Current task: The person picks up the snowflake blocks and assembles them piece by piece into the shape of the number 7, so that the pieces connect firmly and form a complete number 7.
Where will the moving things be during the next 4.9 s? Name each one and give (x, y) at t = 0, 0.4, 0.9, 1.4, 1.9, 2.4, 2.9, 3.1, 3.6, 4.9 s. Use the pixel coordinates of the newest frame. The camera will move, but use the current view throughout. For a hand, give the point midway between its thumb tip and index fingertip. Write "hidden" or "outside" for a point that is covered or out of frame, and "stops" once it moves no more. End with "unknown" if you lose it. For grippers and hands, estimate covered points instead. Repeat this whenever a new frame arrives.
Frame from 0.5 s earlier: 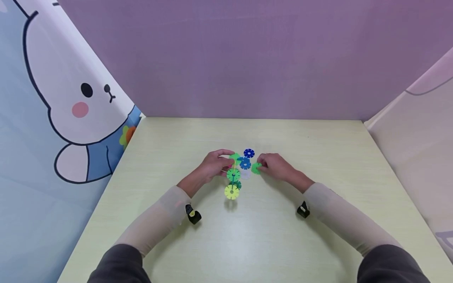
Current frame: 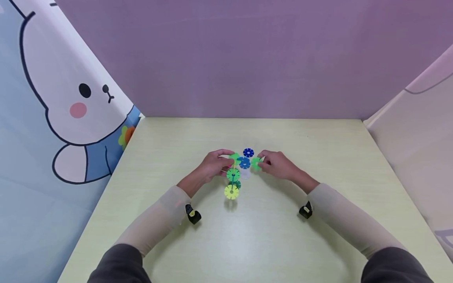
light green snowflake block: (256, 164) (257, 161) (255, 159) (254, 158) (253, 159) (251, 157) stops
right hand: (256, 163) (256, 159) (255, 157) (254, 157) (253, 157) (251, 156) (251, 151) (252, 147) (251, 145) (251, 151)

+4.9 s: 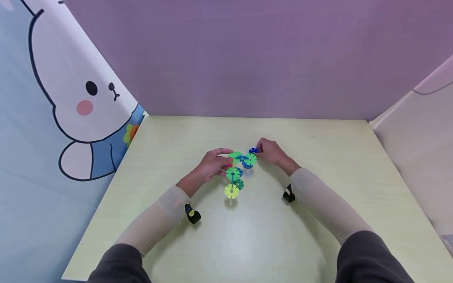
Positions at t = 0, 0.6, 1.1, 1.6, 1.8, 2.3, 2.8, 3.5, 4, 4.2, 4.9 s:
green and yellow snowflake block assembly: (233, 174) (233, 173) (233, 173) (233, 172) (233, 172) (234, 172) (233, 173) (231, 172) (228, 172) (226, 172) (222, 171)
light green snowflake block: (251, 160) (251, 159) (250, 158) (250, 157) (250, 157) (250, 157) (250, 159) (248, 158) (245, 158) (243, 157) (239, 157)
left hand: (232, 156) (232, 155) (232, 155) (231, 154) (231, 154) (232, 155) (232, 156) (230, 154) (227, 154) (226, 154) (221, 154)
right hand: (255, 152) (258, 154) (261, 155) (262, 158) (262, 159) (259, 160) (257, 160) (256, 162) (258, 159) (256, 160) (250, 162)

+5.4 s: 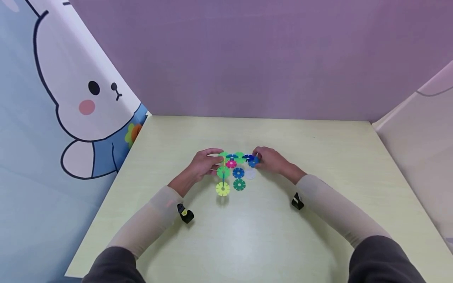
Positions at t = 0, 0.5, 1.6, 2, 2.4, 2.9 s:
right hand: (252, 161) (258, 160) stops

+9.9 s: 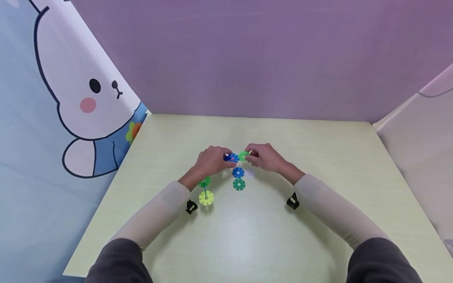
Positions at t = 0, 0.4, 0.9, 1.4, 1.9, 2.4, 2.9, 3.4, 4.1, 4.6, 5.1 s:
dark green snowflake block: (239, 184) (239, 184) (239, 184) (239, 184) (239, 184) (239, 184) (239, 184) (241, 182) (246, 171) (250, 160) (250, 158)
right hand: (244, 158) (244, 159) (244, 159) (242, 158) (247, 164) (242, 181) (237, 187) (238, 184) (244, 170) (250, 159) (250, 157)

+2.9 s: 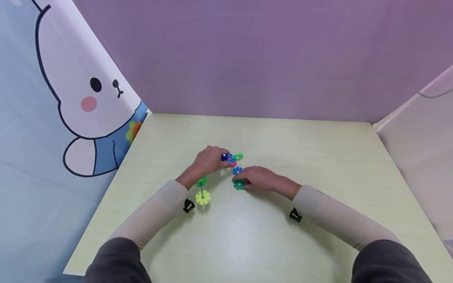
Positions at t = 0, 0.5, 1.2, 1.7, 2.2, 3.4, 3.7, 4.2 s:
dark green snowflake block: (239, 184) (241, 182) (246, 171) (250, 160) stops
left hand: (231, 162) (230, 162) (230, 162) (231, 162) (232, 162) (235, 160) (233, 159) (240, 159)
right hand: (237, 187) (239, 183) (244, 170) (250, 159) (251, 157) stops

